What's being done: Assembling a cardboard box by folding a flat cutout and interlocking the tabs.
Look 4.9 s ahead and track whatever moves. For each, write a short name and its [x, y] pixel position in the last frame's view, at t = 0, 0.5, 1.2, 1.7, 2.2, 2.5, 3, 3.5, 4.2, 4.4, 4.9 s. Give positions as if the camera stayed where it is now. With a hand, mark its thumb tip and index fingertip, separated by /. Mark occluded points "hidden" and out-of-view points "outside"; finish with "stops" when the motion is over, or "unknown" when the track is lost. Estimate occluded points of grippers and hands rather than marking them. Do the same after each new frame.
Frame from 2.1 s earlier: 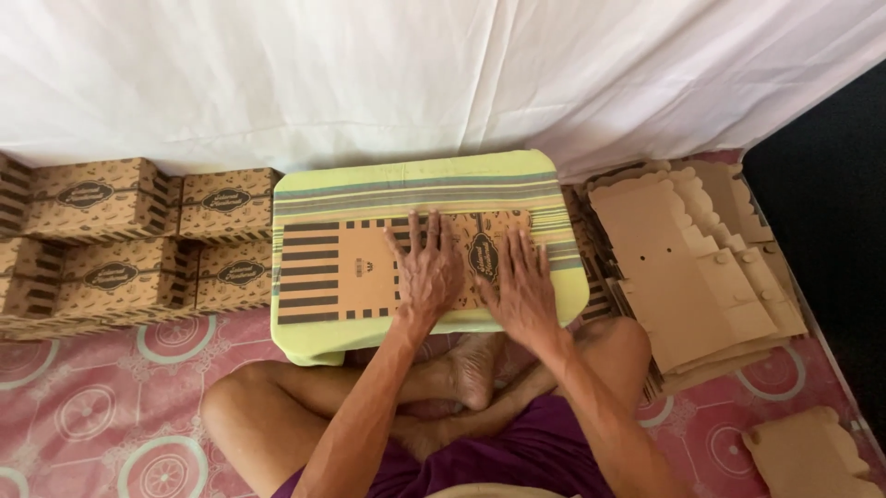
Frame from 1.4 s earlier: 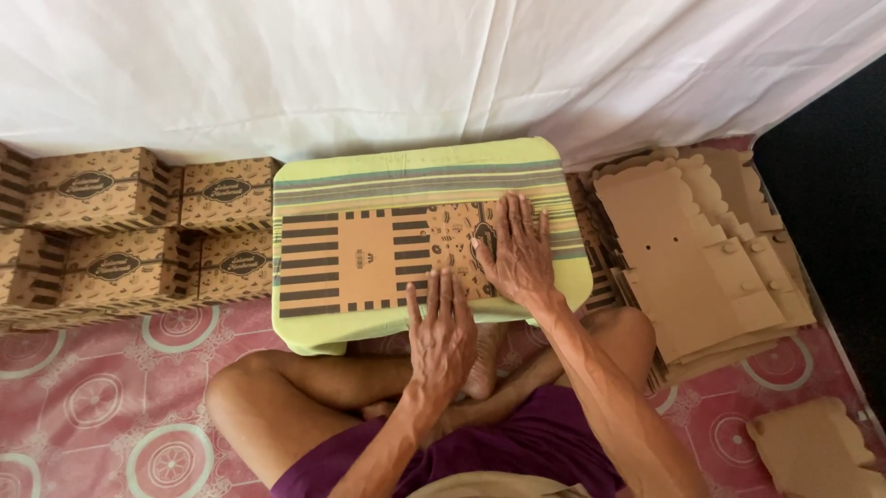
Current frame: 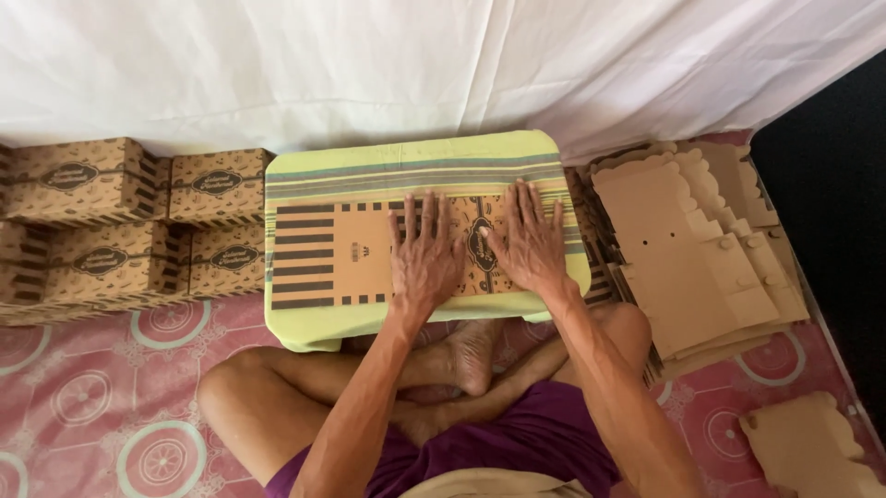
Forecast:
left hand: [459, 238]/[444, 201] [365, 234]/[343, 201] [427, 241]/[412, 205] [411, 232]/[401, 196] [416, 240]/[414, 205] [451, 239]/[444, 204] [458, 278]/[450, 243] [448, 335]/[442, 292] [434, 334]/[437, 286] stops
right hand: [484, 229]/[509, 189] [482, 227]/[506, 187] [464, 231]/[467, 195] [471, 235]/[475, 196] [468, 242]/[467, 203] [461, 243]/[454, 206] [450, 232]/[442, 201] [444, 248]/[434, 211] [437, 240]/[433, 193] [433, 212]/[439, 175] [438, 188]/[452, 156]

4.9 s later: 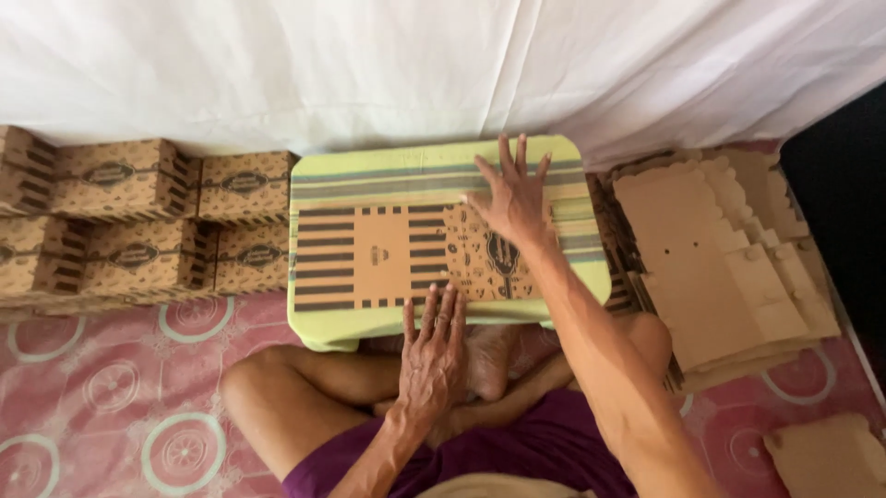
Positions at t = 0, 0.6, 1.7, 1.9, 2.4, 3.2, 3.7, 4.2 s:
left hand: [450, 338]/[462, 293] [411, 270]/[394, 239] [401, 325]/[387, 288] [374, 311]/[358, 276] [384, 232]/[361, 198] [497, 245]/[480, 208] [429, 228]/[409, 190] [371, 246]/[337, 216]
right hand: [461, 193]/[475, 162] [437, 273]/[429, 241] [407, 248]/[402, 210] [410, 254]/[403, 216] [445, 266]/[440, 227] [509, 243]/[514, 204] [511, 239]/[520, 201] [511, 239]/[521, 200]

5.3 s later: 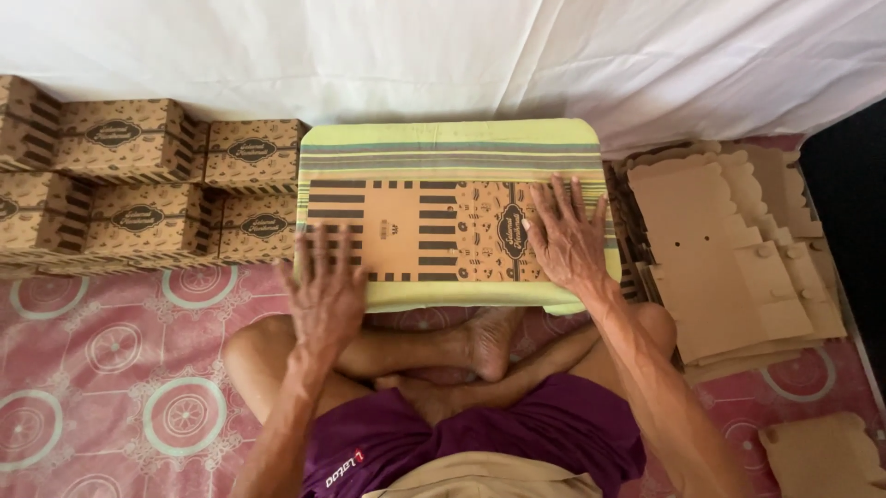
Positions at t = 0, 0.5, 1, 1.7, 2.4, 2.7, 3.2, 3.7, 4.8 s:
left hand: [369, 263]/[345, 224] [313, 264]/[288, 233] [313, 260]/[288, 233] [312, 263]/[281, 239] [469, 227]/[472, 186] [440, 214]/[437, 179] [344, 209]/[331, 179] [446, 211]/[440, 172] [433, 205]/[419, 171]
right hand: [526, 221]/[533, 187] [499, 227]/[499, 189] [372, 300]/[378, 241] [537, 310]/[562, 258] [479, 222]/[478, 187] [488, 217]/[496, 181] [504, 213]/[510, 179] [462, 210]/[455, 177] [476, 211]/[476, 177]

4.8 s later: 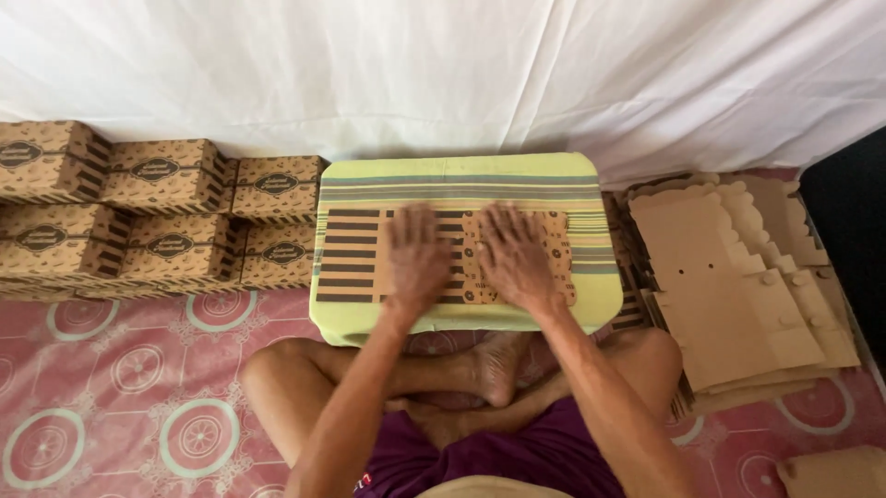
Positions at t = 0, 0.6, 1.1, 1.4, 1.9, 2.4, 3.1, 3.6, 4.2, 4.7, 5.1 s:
printed cardboard box cutout: [444, 257] [444, 259] [445, 260] [445, 260] [448, 263] [444, 264] [445, 270] [449, 262] [453, 235] [447, 250] [451, 245]
left hand: [442, 239]/[428, 208] [435, 243]/[419, 208] [422, 243]/[408, 209] [422, 242]/[408, 210] [390, 244]/[375, 212] [385, 246]/[369, 213] [382, 245]/[369, 214] [358, 233]/[352, 213] [340, 276]/[340, 280] [416, 308]/[414, 283] [449, 311]/[443, 268]
right hand: [482, 245]/[482, 213] [527, 238]/[533, 207] [548, 213]/[550, 212] [558, 212]/[561, 219] [558, 216]/[563, 218] [495, 259]/[516, 221] [540, 233]/[547, 222] [554, 210]/[557, 208] [570, 254]/[574, 255] [495, 300]/[491, 276] [453, 326]/[455, 281]

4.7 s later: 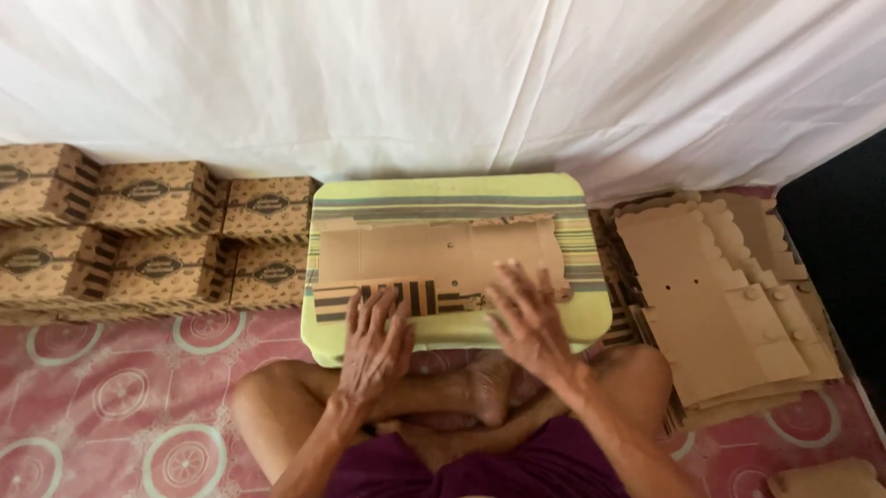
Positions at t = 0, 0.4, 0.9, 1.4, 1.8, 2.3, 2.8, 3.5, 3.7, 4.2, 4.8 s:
left hand: [409, 321]/[407, 296] [442, 324]/[436, 280] [434, 337]/[445, 294] [430, 345]/[442, 296] [444, 352]/[453, 302] [425, 346]/[442, 298] [432, 345]/[438, 295] [402, 249]/[389, 229] [409, 255]/[395, 226] [424, 259]/[413, 223] [434, 262]/[432, 227]
right hand: [488, 312]/[484, 288] [446, 339]/[448, 293] [480, 338]/[475, 296] [513, 340]/[522, 300] [488, 346]/[495, 295] [477, 360]/[482, 297] [477, 360]/[475, 295] [473, 341]/[481, 287] [469, 303]/[481, 247] [447, 268]/[446, 229] [486, 253]/[495, 217]

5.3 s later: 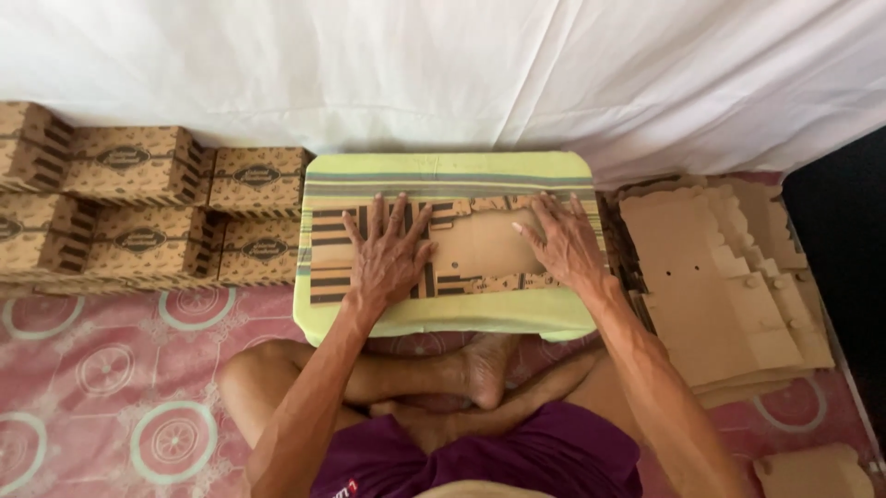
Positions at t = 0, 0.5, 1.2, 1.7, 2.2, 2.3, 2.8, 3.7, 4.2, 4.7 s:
printed cardboard box cutout: [440, 249] [435, 254] [436, 256] [442, 216] [452, 202] [452, 202] [451, 210] stops
left hand: [430, 243]/[429, 209] [396, 226]/[392, 201] [339, 230]/[321, 211] [373, 312]/[346, 285] [420, 317]/[390, 277] [425, 319]/[393, 277] [438, 265]/[408, 242] [410, 257]/[401, 250] [409, 222]/[403, 209] [401, 218]/[402, 197]
right hand: [518, 225]/[529, 200] [564, 242]/[574, 220] [552, 249]/[556, 240] [517, 104]/[521, 115] [466, 186]/[471, 161] [460, 229]/[477, 190] [454, 263]/[486, 218] [492, 255]/[499, 230] [505, 227]/[502, 194] [505, 224]/[495, 194]

